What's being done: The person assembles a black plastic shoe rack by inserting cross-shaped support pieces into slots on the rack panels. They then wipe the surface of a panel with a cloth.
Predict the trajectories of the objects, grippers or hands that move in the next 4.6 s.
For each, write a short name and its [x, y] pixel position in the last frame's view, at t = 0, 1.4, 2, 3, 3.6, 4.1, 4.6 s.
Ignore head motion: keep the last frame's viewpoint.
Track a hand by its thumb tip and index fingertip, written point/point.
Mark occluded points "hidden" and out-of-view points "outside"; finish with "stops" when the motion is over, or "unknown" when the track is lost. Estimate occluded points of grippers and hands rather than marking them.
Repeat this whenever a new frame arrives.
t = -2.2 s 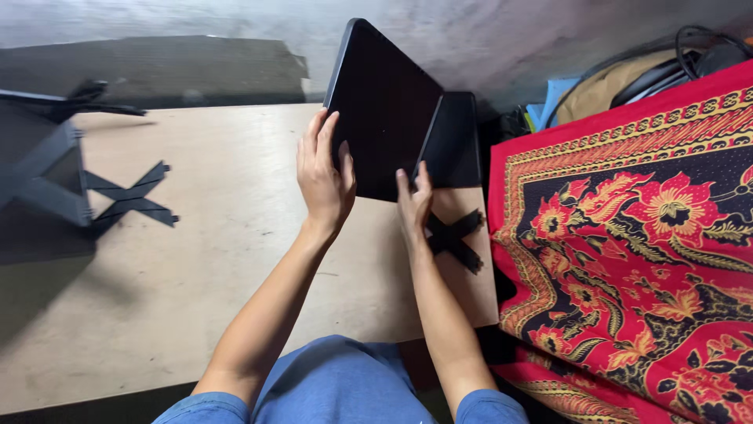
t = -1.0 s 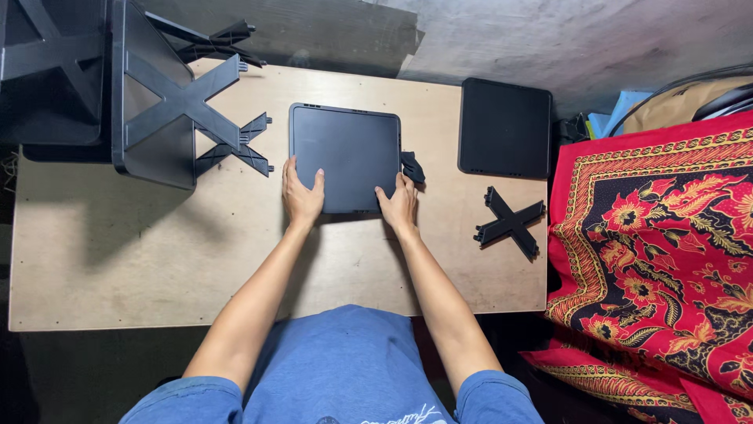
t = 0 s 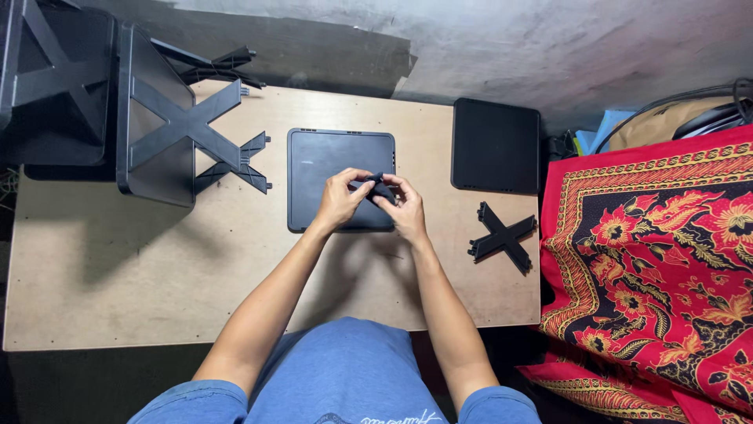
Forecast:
small black cloth: [376, 188] [384, 186] [385, 194] [365, 183] [380, 201] [380, 208] [375, 173]
left hand: [372, 182]/[371, 174] [369, 200]/[370, 161] [369, 184]/[362, 200] [364, 181]/[370, 183] [370, 207]/[366, 187] [335, 202]/[324, 174] [330, 209]/[322, 181]
right hand: [377, 198]/[383, 178] [404, 173]/[404, 166] [392, 193]/[388, 186] [379, 194]/[373, 180] [395, 204]/[395, 191] [378, 219]/[379, 208] [380, 177]/[376, 168]

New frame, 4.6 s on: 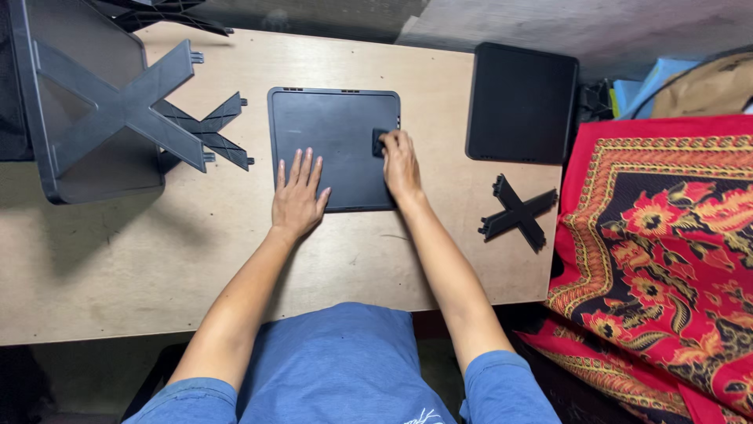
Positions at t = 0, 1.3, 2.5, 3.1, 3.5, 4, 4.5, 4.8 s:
small black cloth: [381, 143] [373, 200] [367, 133] [361, 204] [356, 144] [354, 107] [352, 188] [353, 204]
right hand: [387, 148]/[382, 138] [384, 209]/[372, 195] [376, 138]/[367, 123] [372, 210]/[359, 197] [364, 147]/[356, 139] [363, 111]/[355, 101] [361, 189]/[353, 178] [362, 208]/[351, 196]

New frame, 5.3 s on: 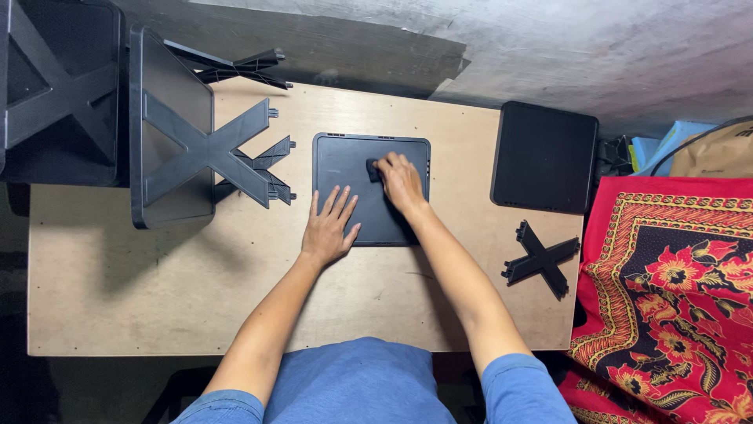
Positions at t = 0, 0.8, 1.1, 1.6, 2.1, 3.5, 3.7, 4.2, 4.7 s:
small black cloth: [375, 170] [373, 205] [370, 238] [366, 196] [368, 150] [361, 164] [363, 150] [355, 191] [358, 236]
left hand: [359, 226]/[355, 196] [347, 215]/[339, 186] [338, 211]/[328, 182] stops
right hand: [386, 172]/[376, 165] [381, 208]/[376, 196] [380, 243]/[370, 230] [375, 201]/[367, 194] [378, 150]/[370, 143] [372, 165]/[359, 156] [376, 153]/[364, 142] [367, 192]/[357, 181] [368, 241]/[356, 231]

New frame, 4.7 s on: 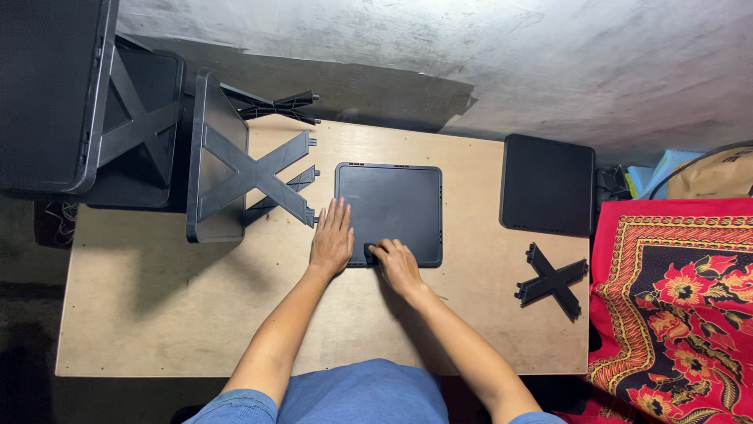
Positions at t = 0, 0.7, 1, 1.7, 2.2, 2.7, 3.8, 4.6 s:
small black cloth: [372, 253] [378, 173] [377, 176] [360, 254] [361, 193] [361, 175] [356, 215] [356, 201]
right hand: [382, 258]/[370, 248] [388, 176]/[379, 167] [386, 179]/[378, 170] [367, 259]/[356, 246] [369, 199]/[359, 187] [371, 176]/[360, 168] [365, 220]/[355, 210] [367, 203]/[358, 192]

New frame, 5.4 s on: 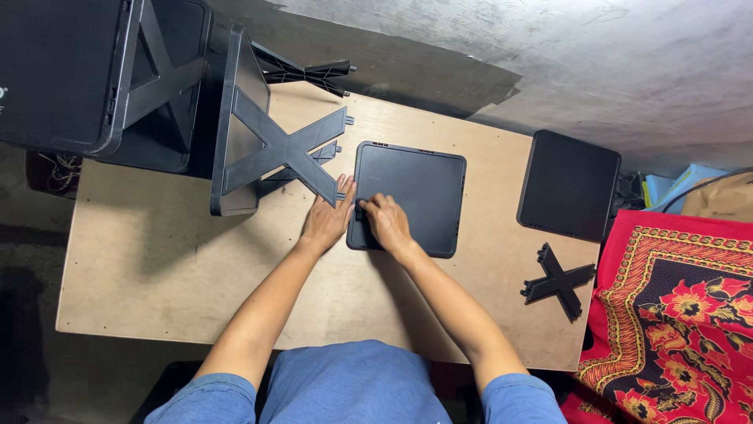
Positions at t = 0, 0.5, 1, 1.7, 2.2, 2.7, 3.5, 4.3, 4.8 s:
small black cloth: [361, 208] [369, 155] [364, 191] [362, 220] [371, 155] [364, 183] [362, 208] [364, 151] [367, 152]
right hand: [369, 213]/[362, 204] [377, 157]/[371, 148] [374, 195]/[366, 183] [371, 225]/[362, 214] [382, 159]/[372, 149] [375, 188]/[366, 176] [371, 212]/[362, 201] [369, 158]/[365, 144] [370, 164]/[366, 147]

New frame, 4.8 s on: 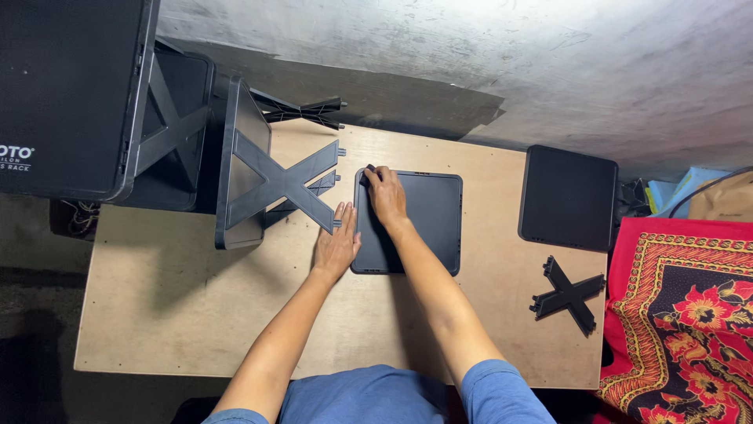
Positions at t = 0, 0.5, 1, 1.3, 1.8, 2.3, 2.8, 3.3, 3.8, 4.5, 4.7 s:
small black cloth: [368, 175] [426, 180] [444, 181] [376, 191] [380, 190] [450, 193] [405, 199] [367, 202] [442, 206] [368, 210] [363, 209]
left hand: [358, 235]/[353, 208] [358, 236]/[352, 209] [358, 235]/[352, 209] [362, 246]/[359, 220] [363, 253]/[360, 228] [362, 255]/[360, 229] [362, 258]/[357, 232] [362, 264]/[357, 239] stops
right hand: [372, 187]/[366, 171] [426, 190]/[427, 174] [445, 184]/[446, 172] [382, 197]/[378, 183] [382, 202]/[380, 184] [450, 200]/[453, 188] [410, 205]/[407, 190] [370, 213]/[364, 198] [442, 212]/[443, 201] [372, 217]/[369, 203] [359, 216]/[360, 204]

